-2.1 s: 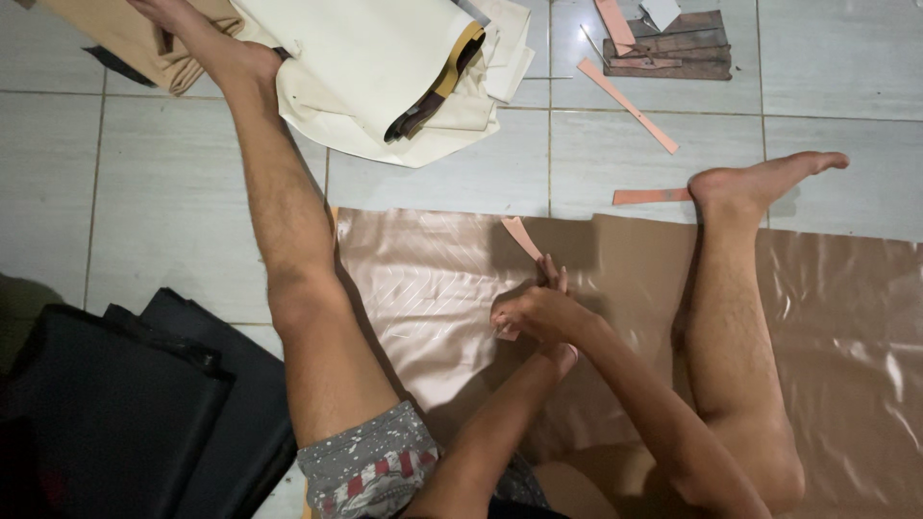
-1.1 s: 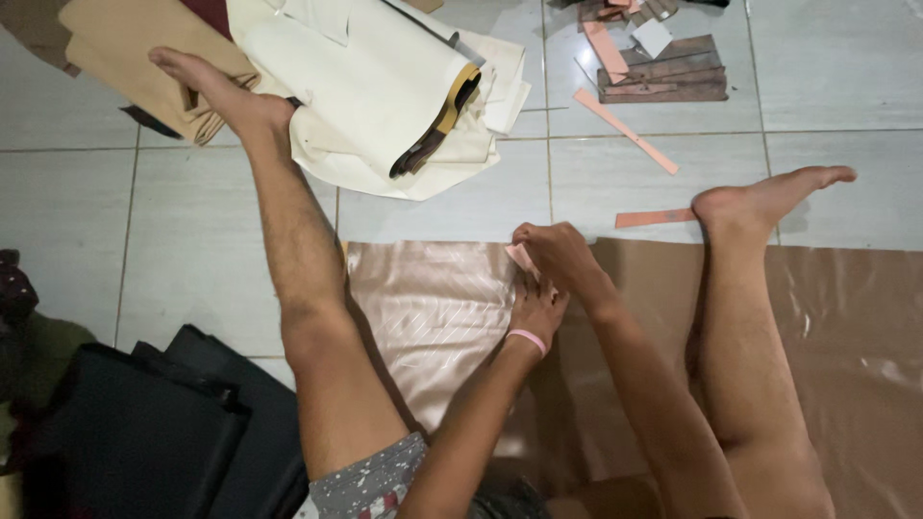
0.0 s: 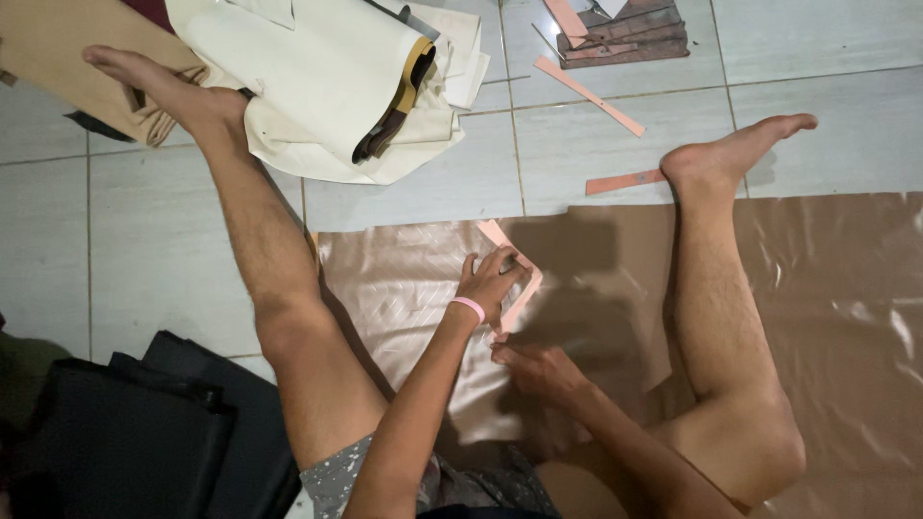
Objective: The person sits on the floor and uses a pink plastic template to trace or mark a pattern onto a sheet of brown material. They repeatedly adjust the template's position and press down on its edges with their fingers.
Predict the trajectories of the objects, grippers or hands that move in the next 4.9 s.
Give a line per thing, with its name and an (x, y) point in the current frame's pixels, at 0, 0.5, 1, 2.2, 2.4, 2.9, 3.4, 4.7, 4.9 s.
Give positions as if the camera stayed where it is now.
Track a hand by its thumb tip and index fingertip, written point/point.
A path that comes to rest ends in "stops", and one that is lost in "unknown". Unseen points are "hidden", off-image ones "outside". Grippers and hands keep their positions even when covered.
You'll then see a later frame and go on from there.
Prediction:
pink V-shaped template: (532, 271) (531, 269) (549, 274) (545, 269) (545, 269) (544, 270) (544, 269) (524, 251) (526, 253)
thin marking pen: (498, 343) (524, 309) hidden hidden hidden hidden hidden hidden hidden
left hand: (496, 331)/(525, 272) (498, 333)/(528, 267) (509, 322)/(517, 249) (506, 331)/(507, 239) (505, 329)/(508, 238) (503, 334)/(505, 238) (505, 333)/(506, 235) (110, 71)/(61, 57) (70, 76)/(58, 64)
right hand: (516, 364)/(496, 351) (548, 319)/(537, 314) (536, 318)/(567, 267) (527, 325)/(556, 272) (525, 324)/(556, 270) (525, 324)/(554, 270) (525, 324)/(553, 269) (513, 297)/(510, 284) (537, 296)/(524, 287)

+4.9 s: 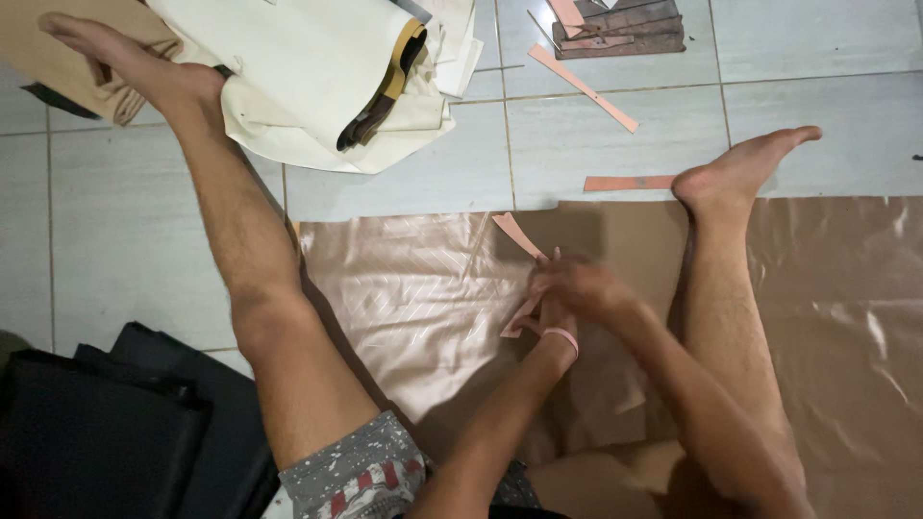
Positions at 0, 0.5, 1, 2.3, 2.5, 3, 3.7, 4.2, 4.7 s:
pink V-shaped template: (537, 254) (516, 244) (556, 277) (575, 276) (584, 276) (564, 265) (581, 279) (570, 274) (548, 282)
thin marking pen: hidden (497, 217) (534, 224) (569, 309) (594, 294) hidden hidden hidden hidden
left hand: (68, 43)/(54, 28) (520, 208)/(492, 158) (536, 311)/(543, 260) (541, 341)/(561, 261) (556, 342)/(575, 275) (144, 444)/(136, 450) (419, 90)/(412, 84) (375, 87)/(378, 98) (303, 155)/(286, 151)
right hand: (548, 298)/(534, 289) (517, 220)/(502, 217) (544, 232)/(538, 221) (592, 323)/(578, 315) (596, 300)/(597, 292) (538, 306)/(576, 266) (558, 327)/(581, 295) (545, 326)/(571, 295) (525, 319)/(556, 277)

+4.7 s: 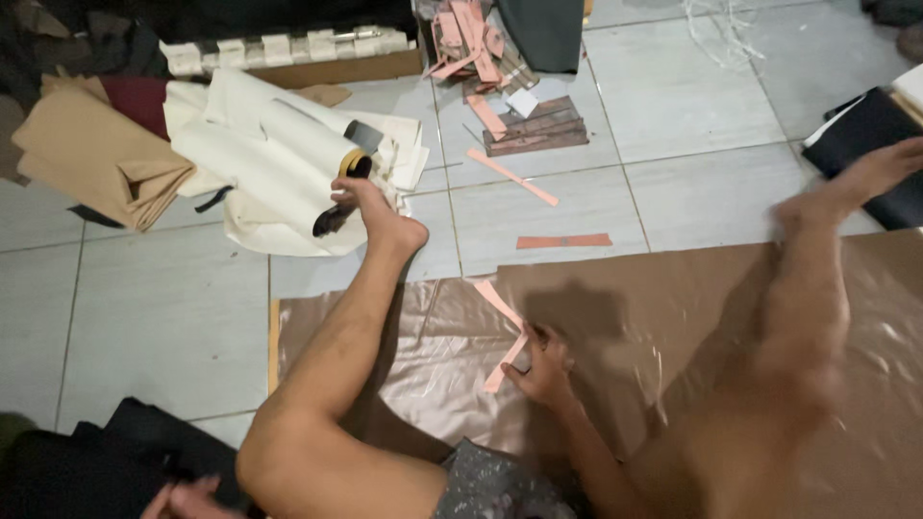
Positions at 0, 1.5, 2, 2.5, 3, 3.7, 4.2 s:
pink V-shaped template: (522, 329) (497, 324) (497, 323) (496, 323) (484, 302) (479, 301) (489, 303)
thin marking pen: hidden hidden hidden hidden hidden (485, 303) (465, 272)
left hand: (287, 242)/(275, 239) (464, 385)/(463, 300) (462, 390)/(461, 297) (465, 384)/(473, 309) (478, 371)/(506, 331) (466, 376)/(511, 324) (508, 343)/(512, 321)
right hand: (505, 365)/(528, 323) (482, 373)/(502, 322) (481, 372)/(502, 321) (482, 374)/(502, 324) (478, 374)/(467, 348) (499, 311)/(487, 308) (481, 277)/(468, 272)

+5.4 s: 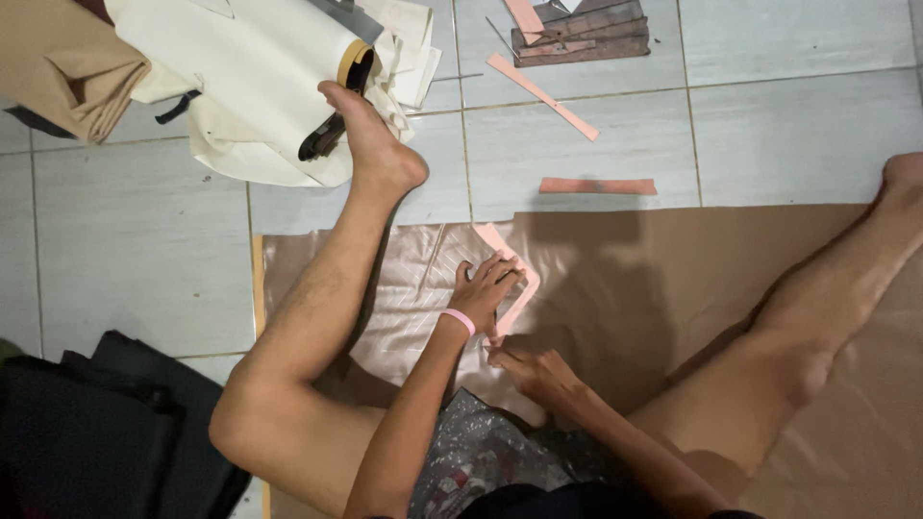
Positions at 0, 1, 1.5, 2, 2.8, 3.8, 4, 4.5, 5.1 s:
pink V-shaped template: (531, 278) (548, 286) (549, 282) (549, 283) (534, 263) (513, 251) (528, 264) (543, 274) (554, 280)
thin marking pen: (492, 350) hidden hidden hidden hidden hidden (502, 231) (528, 228) (520, 349)
left hand: (493, 347)/(522, 277) (512, 337)/(511, 255) (509, 340)/(513, 253) (509, 343)/(513, 254) (510, 331)/(552, 294) (556, 321)/(573, 286) (557, 313)/(564, 288) (541, 304)/(550, 276) (516, 337)/(529, 275)
right hand: (520, 371)/(496, 361) (531, 339)/(560, 287) (528, 338)/(557, 283) (527, 337)/(557, 284) (582, 272)/(582, 257) (528, 266)/(522, 258) (514, 230)/(503, 233) (543, 240)/(528, 225) (541, 371)/(527, 363)

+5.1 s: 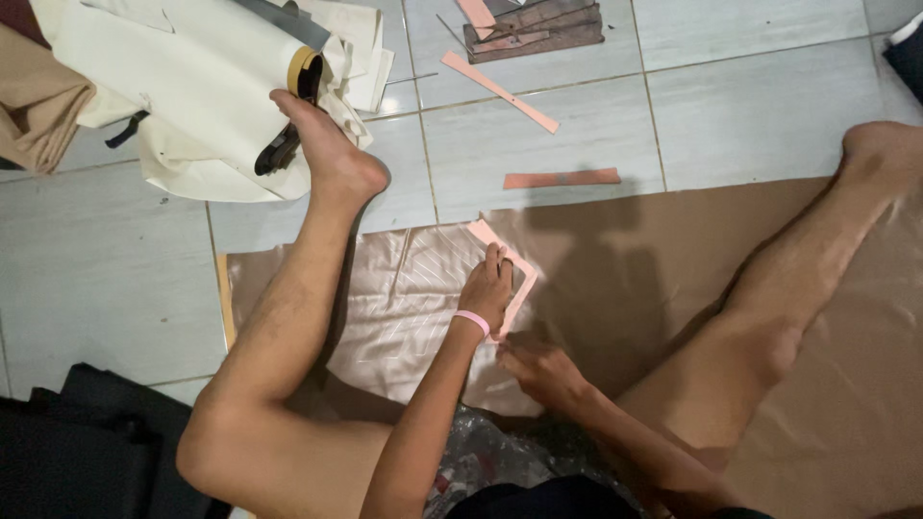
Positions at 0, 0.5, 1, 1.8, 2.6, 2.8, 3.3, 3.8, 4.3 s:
pink V-shaped template: (529, 272) (526, 274) (550, 277) (547, 273) (546, 273) (546, 273) (545, 271) (542, 270) (517, 252)
thin marking pen: (499, 343) (532, 327) hidden hidden hidden hidden hidden hidden hidden
left hand: (496, 331)/(505, 269) (498, 345)/(509, 278) (516, 325)/(501, 256) (510, 335)/(506, 247) (511, 341)/(507, 247) (510, 341)/(506, 247) (508, 342)/(511, 247) (515, 308)/(521, 253) (524, 323)/(546, 285)
right hand: (520, 363)/(506, 357) (555, 343)/(544, 330) (534, 333)/(560, 275) (524, 329)/(553, 270) (525, 327)/(553, 267) (525, 327)/(554, 268) (524, 327)/(552, 268) (536, 304)/(562, 260) (501, 329)/(489, 326)

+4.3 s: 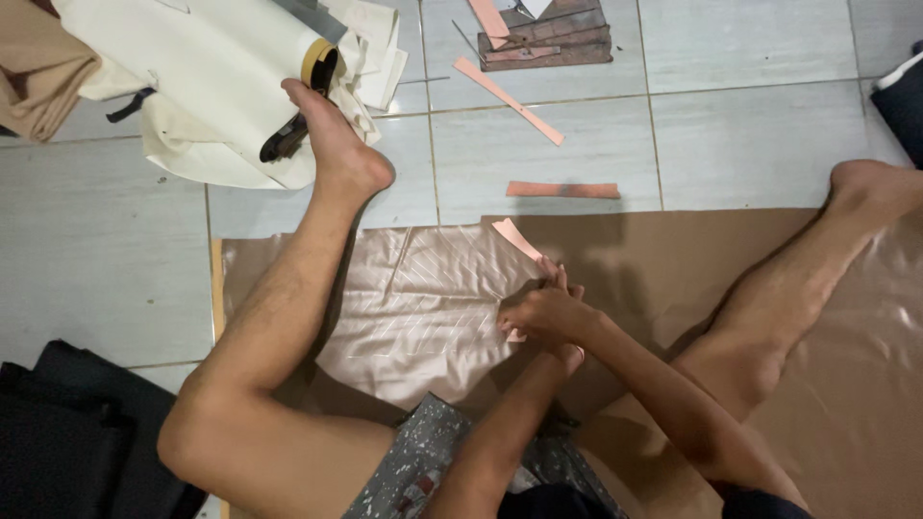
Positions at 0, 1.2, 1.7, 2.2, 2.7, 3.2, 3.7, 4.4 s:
pink V-shaped template: (537, 257) (555, 285) (558, 276) (573, 281) (586, 279) (582, 277) (578, 275) (562, 260)
thin marking pen: hidden (522, 230) (517, 363) (576, 312) hidden hidden hidden (638, 268)
left hand: (540, 328)/(563, 291) (524, 332)/(531, 269) (523, 337)/(530, 264) (534, 348)/(554, 274) (541, 338)/(541, 247) (539, 341)/(541, 247) (534, 343)/(537, 247) (580, 307)/(582, 274)
right hand: (518, 332)/(505, 329) (532, 246)/(527, 236) (542, 373)/(513, 362) (600, 328)/(586, 321) (558, 333)/(592, 275) (557, 333)/(588, 275) (553, 333)/(582, 275) (622, 270)/(630, 257)

